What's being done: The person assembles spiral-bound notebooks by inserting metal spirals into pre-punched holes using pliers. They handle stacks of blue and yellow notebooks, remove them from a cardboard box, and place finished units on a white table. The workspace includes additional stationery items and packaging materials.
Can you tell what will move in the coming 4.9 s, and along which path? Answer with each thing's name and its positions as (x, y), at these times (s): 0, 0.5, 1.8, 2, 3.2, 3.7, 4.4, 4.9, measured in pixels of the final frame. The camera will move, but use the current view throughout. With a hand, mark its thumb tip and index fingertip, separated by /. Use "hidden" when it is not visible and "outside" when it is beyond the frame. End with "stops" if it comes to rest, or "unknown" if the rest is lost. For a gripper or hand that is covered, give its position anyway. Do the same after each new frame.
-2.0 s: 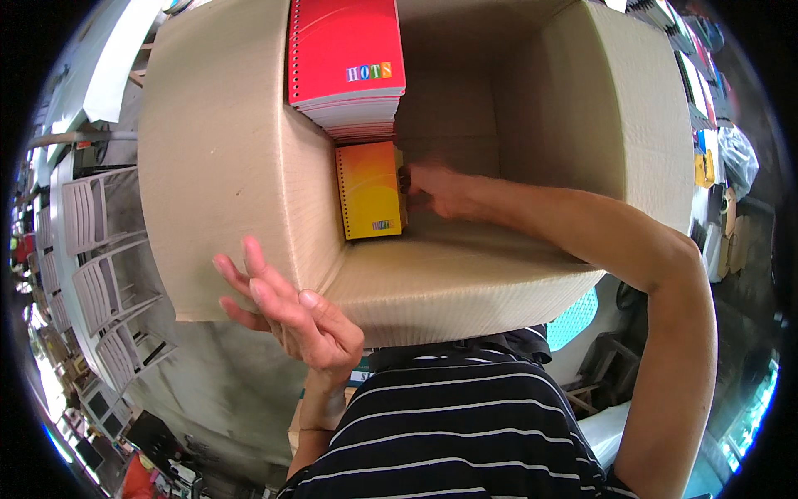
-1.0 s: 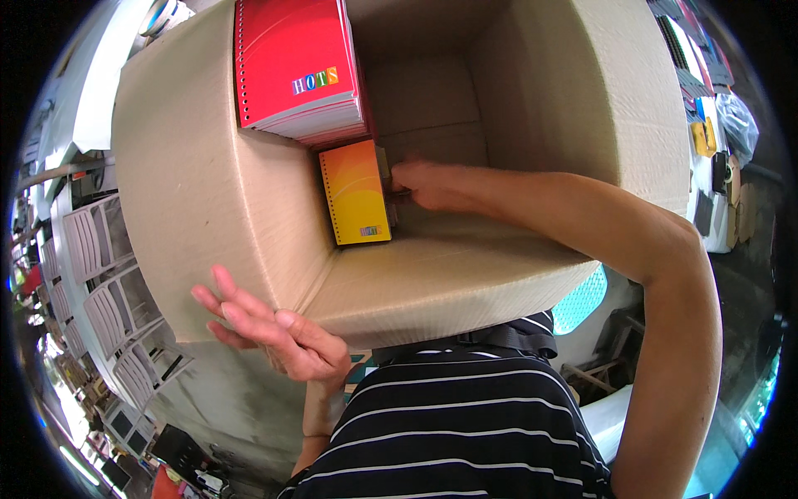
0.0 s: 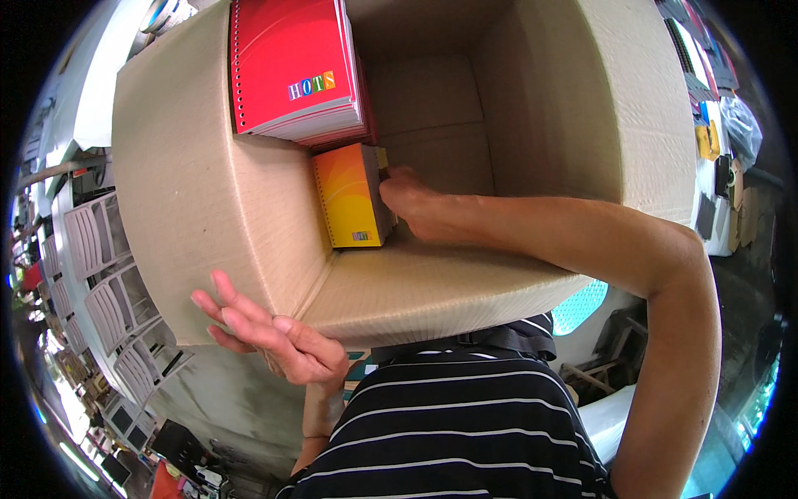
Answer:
stack of yellow unbound notebooks: (349, 196) (349, 195) (351, 196) (361, 200) (649, 186) (673, 198) stops
stack of yellow unbound notebooks: hidden hidden hidden hidden hidden (474, 266) (373, 189) (400, 184)
left hand: (274, 322)/(208, 306) (273, 321)/(209, 314) (279, 322)/(215, 311) (278, 332)/(217, 318) (215, 319)/(173, 300) (266, 332)/(203, 344) (319, 319)/(249, 334) (311, 308)/(249, 297)
right hand: (378, 187)/(375, 183) (380, 192)/(372, 188) (341, 194)/(360, 179) (361, 202)/(397, 182) (666, 197)/(648, 197) (712, 242)/(677, 188) (362, 191)/(375, 185) (402, 173)/(407, 170)

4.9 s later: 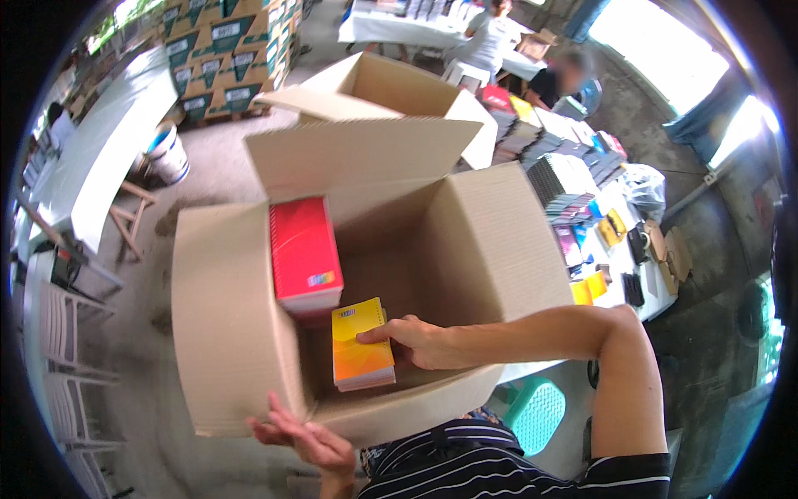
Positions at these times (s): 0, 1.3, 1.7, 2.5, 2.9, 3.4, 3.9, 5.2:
stack of yellow unbound notebooks: (581, 293) (581, 293) (579, 287) (549, 306) (554, 298) (573, 280) stops
stack of yellow unbound notebooks: (362, 343) (600, 281) (605, 276) (587, 284) (593, 279) stops
blue-handled pliers: (589, 324) (589, 324) (589, 324) (589, 324) (589, 324) (587, 306) (593, 301) (595, 304)
left hand: (306, 426)/(262, 410) (550, 310)/(535, 286) (555, 291)/(527, 282) (526, 309)/(515, 303) (529, 300)/(521, 296) (551, 270)/(522, 259) (547, 265)/(528, 258) (565, 338)/(560, 315)
right hand: (362, 336)/(364, 337) (586, 285)/(574, 273) (585, 297)/(588, 271) (589, 288)/(566, 295) (594, 285)/(574, 287) (582, 310)/(584, 298) (592, 299)/(599, 290) (570, 334)/(572, 328)

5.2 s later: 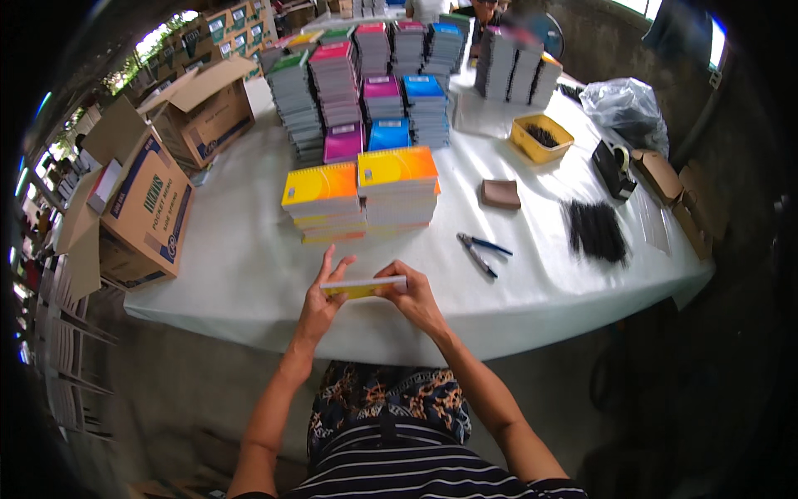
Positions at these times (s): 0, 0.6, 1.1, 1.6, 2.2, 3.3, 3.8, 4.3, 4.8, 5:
brown curved pad: (500, 193) (500, 193) (500, 193) (500, 193) (500, 193) (416, 262) (418, 266) (387, 269) (369, 266) (362, 265)
yellow pocket notebook: (363, 287) (385, 286) (380, 282) (368, 281) (369, 281) (363, 286) (370, 288) (356, 286) stops
black spiral coil: hidden hidden (578, 221) (436, 259) (410, 271) (422, 280) (400, 276) (394, 276) (380, 286) (375, 282)
left hand: (350, 291)/(329, 245) (393, 293)/(410, 261) (379, 293)/(391, 252) (386, 288)/(398, 251) (394, 288)/(402, 249) (374, 299)/(382, 251) (380, 300)/(383, 254) (364, 300)/(364, 250) (363, 293)/(326, 241) (361, 290)/(328, 242)
right hand: (375, 288)/(380, 278) (517, 232)/(517, 220) (575, 202)/(579, 203) (431, 270)/(425, 258) (416, 281)/(417, 271) (433, 269)/(411, 269) (436, 270)/(406, 271) (420, 265)/(386, 265) (392, 270)/(371, 270) (390, 267)/(368, 269)

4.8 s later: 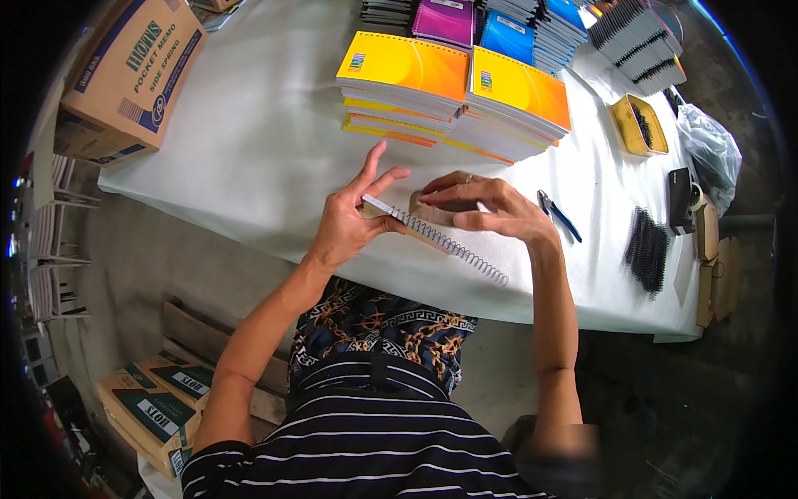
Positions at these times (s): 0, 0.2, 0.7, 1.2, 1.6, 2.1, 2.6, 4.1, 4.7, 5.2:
blue-handled pliers: (557, 215) (557, 215) (557, 215) (548, 212) (460, 268) (448, 260) (541, 208) stops
brown curved pad: (443, 212) (438, 211) (436, 201) (588, 200) stops
yellow pocket notebook: (409, 226) (415, 229) (415, 231) (424, 198) (449, 202) (433, 200) (244, 139) (235, 143) stops
black spiral coil: (449, 246) (447, 240) (434, 230) (434, 198) (459, 205) (450, 202) (269, 131) (259, 132) stops
left hand: (408, 227)/(377, 141) (405, 221)/(380, 142) (408, 227)/(383, 148) (414, 224)/(417, 175) (436, 234)/(445, 191) (419, 227)/(435, 185) (273, 187)/(263, 130) (412, 231)/(400, 148) (426, 235)/(462, 203) (430, 232)/(456, 197)
right hand: (470, 229)/(432, 206) (474, 229)/(432, 207) (457, 221)/(436, 194) (539, 225)/(557, 204) (455, 283)/(463, 249) (465, 265)/(453, 249) (422, 110)/(418, 81) (435, 236)/(452, 225) (554, 218)/(570, 200) (635, 206)/(637, 207)

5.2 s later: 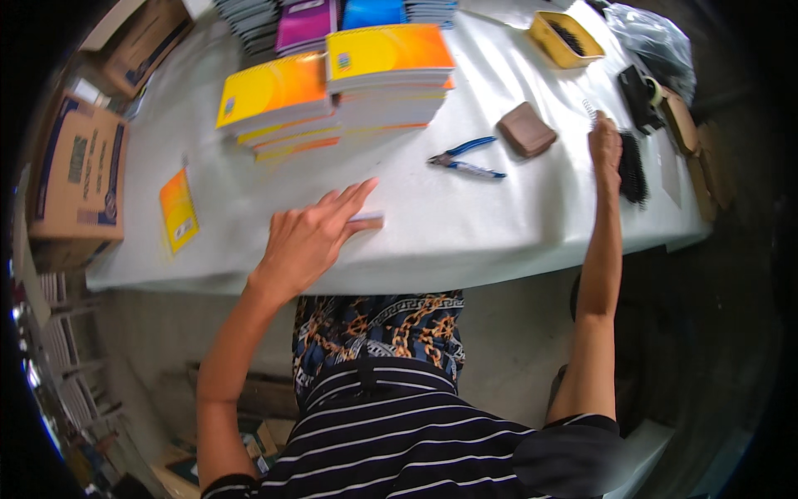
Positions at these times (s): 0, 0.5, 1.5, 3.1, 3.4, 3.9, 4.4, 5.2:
blue-handled pliers: (463, 158) (463, 158) (463, 158) (463, 158) (463, 158) (463, 158) (427, 189) (374, 237)
brown curved pad: (526, 130) (526, 130) (516, 130) (397, 185) (377, 181) (367, 195) (392, 171) (520, 134)
yellow pocket notebook: (355, 225) (362, 217) (334, 215) (346, 211) (347, 212) (350, 217) (352, 212) (339, 177)
black spiral coil: (594, 116) (424, 197) (429, 224) (388, 208) (388, 204) (371, 211) (360, 200) (349, 180)
left hand: (358, 225)/(369, 182) (376, 225)/(377, 183) (405, 233)/(412, 192) (352, 215)/(328, 135) (343, 212)/(287, 139) (341, 218)/(292, 147) (333, 218)/(314, 163) (350, 218)/(334, 171)
right hand: (586, 117)/(590, 117) (412, 209)/(406, 190) (424, 216)/(408, 207) (407, 185)/(364, 178) (379, 183)/(359, 181) (375, 190)/(345, 182) (395, 187)/(383, 162) (384, 252)/(375, 221)

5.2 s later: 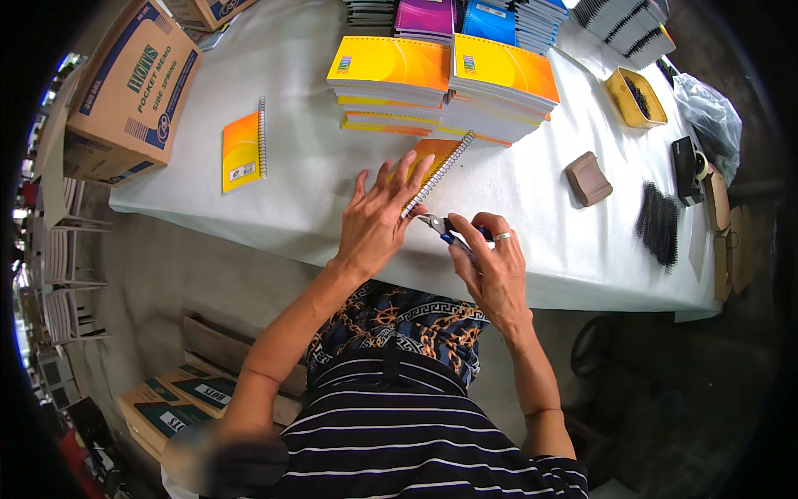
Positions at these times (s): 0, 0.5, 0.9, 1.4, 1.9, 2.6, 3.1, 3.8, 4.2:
blue-handled pliers: (450, 233) (433, 231) (526, 196) stops
yellow pocket notebook: (428, 167) (410, 170) (278, 189) (259, 148) (237, 147) stops
yellow pocket notebook: hidden hidden hidden hidden (392, 62) (416, 200) (428, 205) (436, 207) (439, 202)
black spiral coil: (439, 173) (426, 176) (283, 176) (240, 175) (232, 174) (219, 172) stops
black spiral coil: hidden hidden hidden hidden hidden hidden hidden (646, 179) (490, 208)
left hand: (427, 209)/(429, 160) (401, 205)/(409, 157) (227, 226)/(250, 149) (247, 160)/(248, 138) (259, 127)/(259, 99) (401, 209)/(422, 178) (425, 212)/(453, 170) (433, 204)/(457, 171) (445, 204)/(471, 172)
right hand: (452, 251)/(455, 218) (454, 229)/(442, 228) (398, 217)/(414, 134) (282, 192)/(267, 167) (426, 103)/(402, 71) (438, 205)/(438, 196) (530, 202)/(539, 177) (629, 180)/(630, 174) (489, 211)/(484, 201)

